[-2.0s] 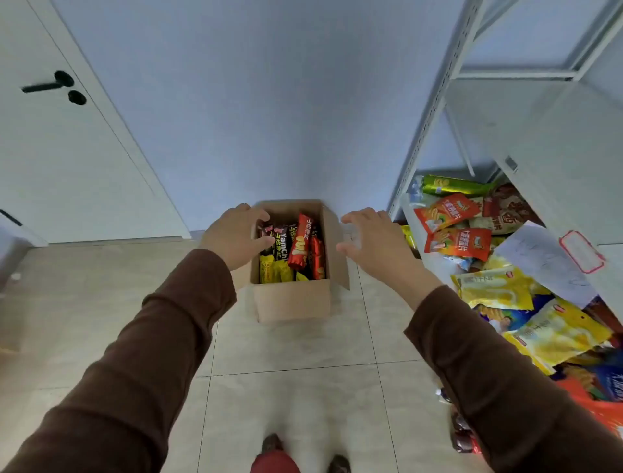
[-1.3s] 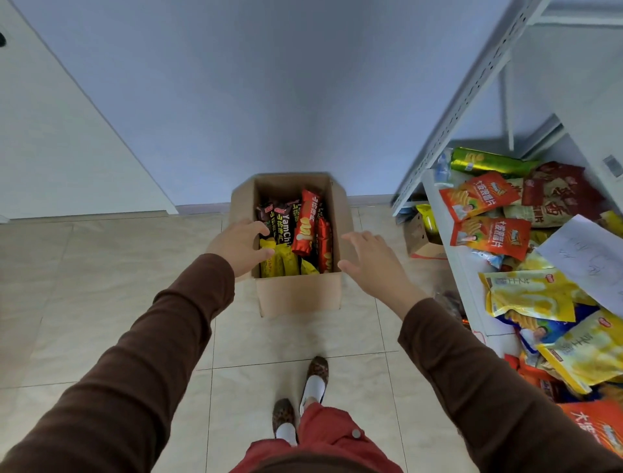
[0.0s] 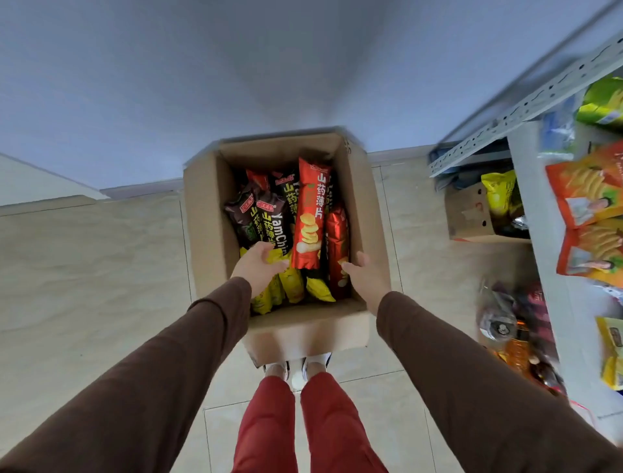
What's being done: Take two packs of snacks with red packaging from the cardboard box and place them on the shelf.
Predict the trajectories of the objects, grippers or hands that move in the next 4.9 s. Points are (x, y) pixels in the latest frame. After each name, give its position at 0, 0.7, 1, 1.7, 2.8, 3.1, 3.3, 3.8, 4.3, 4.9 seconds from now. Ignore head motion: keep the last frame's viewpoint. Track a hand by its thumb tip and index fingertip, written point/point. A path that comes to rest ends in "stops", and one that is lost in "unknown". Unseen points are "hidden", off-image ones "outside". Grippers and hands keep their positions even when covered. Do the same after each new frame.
red yam chip pack: (311, 215) (312, 212) (311, 212) (297, 214) outside hidden hidden hidden hidden hidden
red yam chip pack: (338, 249) (337, 238) (337, 237) (329, 248) outside hidden hidden hidden hidden hidden
left hand: (288, 260)/(274, 247) (316, 234)/(295, 219) (321, 228)/(301, 216) (308, 222)/(295, 213) outside unknown
right hand: (343, 262)/(357, 252) (346, 247)/(349, 249) (347, 248)/(348, 245) (324, 256)/(335, 248) outside unknown

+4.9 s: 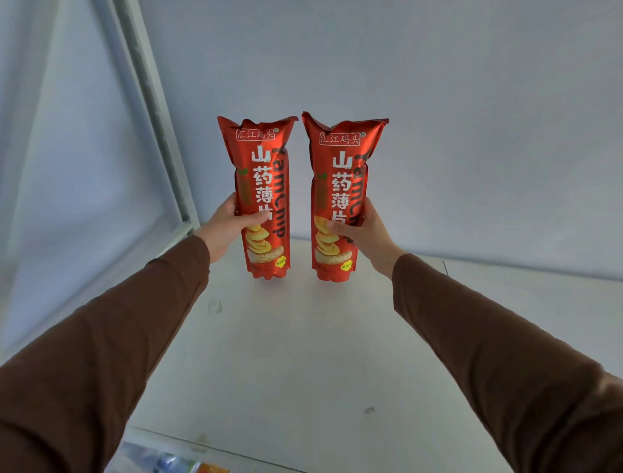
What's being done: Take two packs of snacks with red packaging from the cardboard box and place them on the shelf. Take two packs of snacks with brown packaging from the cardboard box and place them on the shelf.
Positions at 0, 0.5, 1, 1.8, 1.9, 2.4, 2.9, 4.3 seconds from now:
red yam chip pack: (261, 198) (270, 190) stops
red yam chip pack: (339, 197) (337, 196) (326, 192) (328, 191) (320, 196) stops
left hand: (272, 209)/(261, 193) (276, 199)/(270, 187) (271, 198)/(268, 185) (269, 218)/(259, 205) (266, 225)/(253, 211) (264, 284)/(247, 259) outside/(208, 445) unknown
right hand: (326, 217)/(343, 200) (323, 210)/(340, 196) (311, 206)/(328, 192) (320, 228)/(340, 211) (326, 234)/(346, 216) (333, 278)/(337, 250) (313, 427)/(298, 381) outside

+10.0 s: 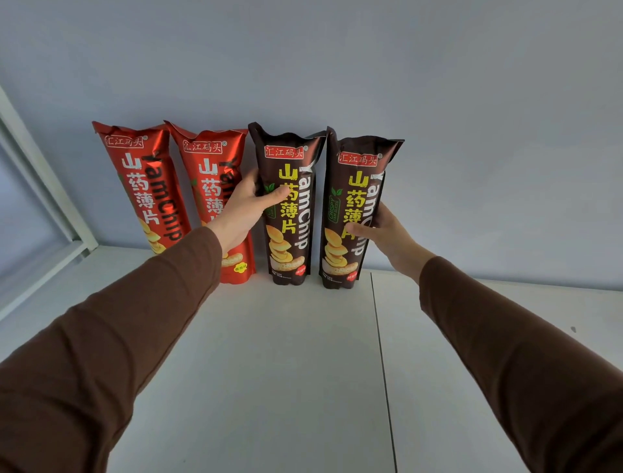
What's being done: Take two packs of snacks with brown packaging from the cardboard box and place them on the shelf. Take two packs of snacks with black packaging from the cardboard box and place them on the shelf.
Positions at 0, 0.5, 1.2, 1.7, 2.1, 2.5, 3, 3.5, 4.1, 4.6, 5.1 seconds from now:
brown yam chip pack: (288, 205) (287, 209) (303, 202) stops
brown yam chip pack: (352, 210) (351, 212) (367, 209) stops
left hand: (289, 190)/(282, 173) (286, 221)/(266, 198) (258, 420)/(230, 371) outside unknown
right hand: (342, 220)/(353, 203) (354, 246)/(372, 226) (329, 405)/(325, 347) outside unknown

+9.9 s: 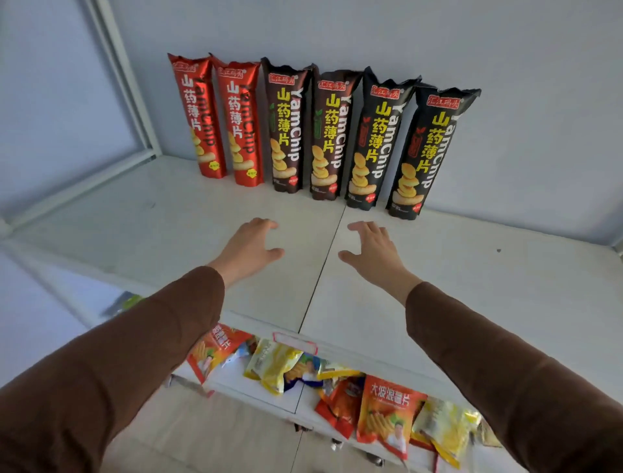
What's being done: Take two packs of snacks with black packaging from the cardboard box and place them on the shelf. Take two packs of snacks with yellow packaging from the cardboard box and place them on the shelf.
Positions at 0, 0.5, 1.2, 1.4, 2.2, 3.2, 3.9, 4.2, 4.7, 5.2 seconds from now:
left hand: (283, 249)/(274, 225) (127, 411)/(112, 375) outside outside outside outside outside outside outside outside
right hand: (341, 251)/(351, 226) (206, 384)/(208, 339) outside outside outside outside outside outside outside outside

